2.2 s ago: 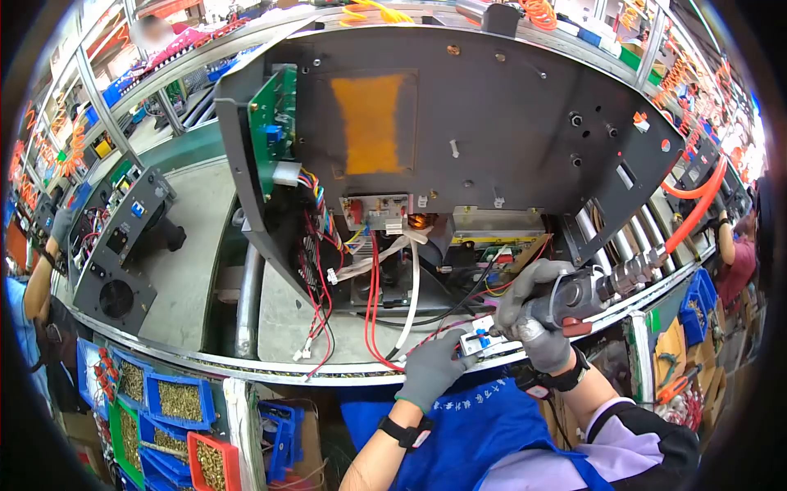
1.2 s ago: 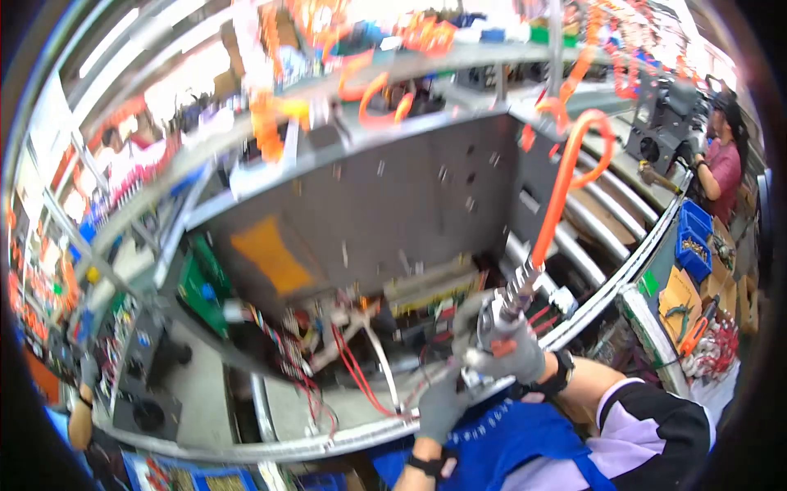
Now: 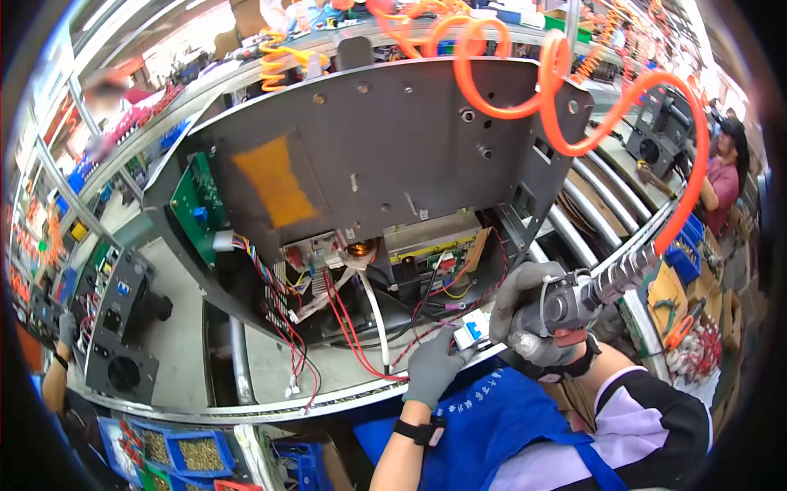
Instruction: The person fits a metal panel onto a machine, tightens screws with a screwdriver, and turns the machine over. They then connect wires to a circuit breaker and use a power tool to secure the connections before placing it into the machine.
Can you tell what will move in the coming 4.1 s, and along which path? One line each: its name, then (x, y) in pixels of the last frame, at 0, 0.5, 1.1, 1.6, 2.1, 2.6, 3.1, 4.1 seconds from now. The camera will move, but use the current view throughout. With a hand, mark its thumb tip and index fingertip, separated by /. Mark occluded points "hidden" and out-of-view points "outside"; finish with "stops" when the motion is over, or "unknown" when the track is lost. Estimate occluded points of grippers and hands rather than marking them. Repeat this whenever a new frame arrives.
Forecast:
pneumatic screwdriver with orange hose: (568, 303) (530, 305) (538, 293) (542, 288) stops
white and blue circuit breaker: (473, 330) (463, 333) (470, 328) (469, 326) (460, 327) (461, 326) (461, 325) (450, 332)
pair of red wires: (353, 342) (353, 343) (351, 343) (351, 344) (348, 349) (345, 349) (338, 349) (352, 351)
left hand: (474, 351)/(455, 331) (463, 354)/(449, 328) (444, 363)/(446, 356) (443, 354)/(448, 345) (444, 351)/(446, 346) (448, 351)/(443, 347) (433, 360)/(430, 349) (445, 359)/(447, 349)
right hand: (506, 352)/(508, 286) (480, 336)/(483, 293) (484, 321)/(485, 291) (490, 318)/(493, 287) stops

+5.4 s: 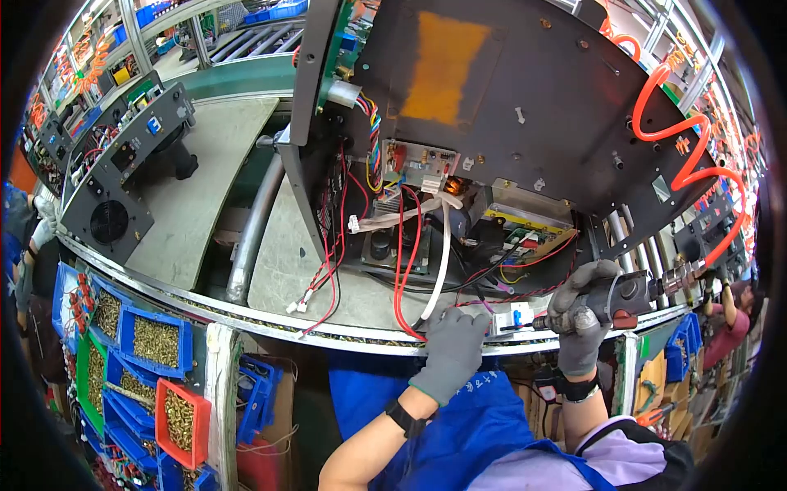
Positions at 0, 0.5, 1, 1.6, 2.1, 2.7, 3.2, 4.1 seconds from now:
pneumatic screwdriver with orange hose: (621, 296) (621, 297) (601, 297) (604, 285) (593, 284) (654, 325) (623, 328) (605, 349)
white and blue circuit breaker: (509, 319) (512, 318) (510, 318) (513, 319) (531, 321) (554, 324) stops
pair of red wires: (400, 301) (399, 299) (402, 301) (399, 299) (400, 280) (411, 287) (413, 278) (418, 283)
left hand: (475, 337)/(485, 320) (480, 338)/(488, 324) (484, 330)/(491, 318) (486, 329)/(491, 318) (488, 332)/(491, 322) (491, 336)/(494, 325) (487, 334)/(490, 325) (499, 347)/(505, 330)
right hand: (577, 314)/(594, 263) (578, 313)/(596, 263) (540, 307)/(571, 265) (543, 296)/(570, 268) (539, 307)/(550, 264) (650, 317)/(657, 302) (615, 327)/(625, 316) (593, 344)/(619, 332)

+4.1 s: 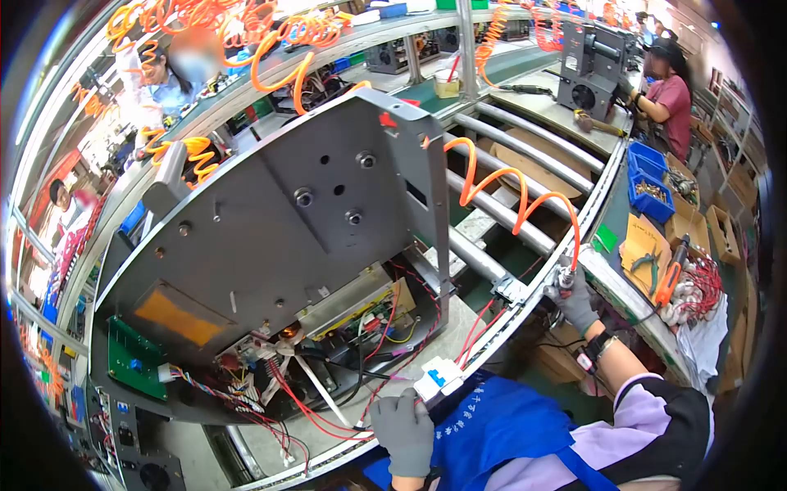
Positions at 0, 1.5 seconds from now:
pneumatic screwdriver with orange hose: (563, 285) (644, 297)
white and blue circuit breaker: (438, 379) (423, 389)
pair of red wires: (314, 417) (391, 416)
left hand: (422, 406)/(415, 393) (389, 420)/(383, 412)
right hand: (546, 293)/(564, 260) (457, 443)/(419, 395)

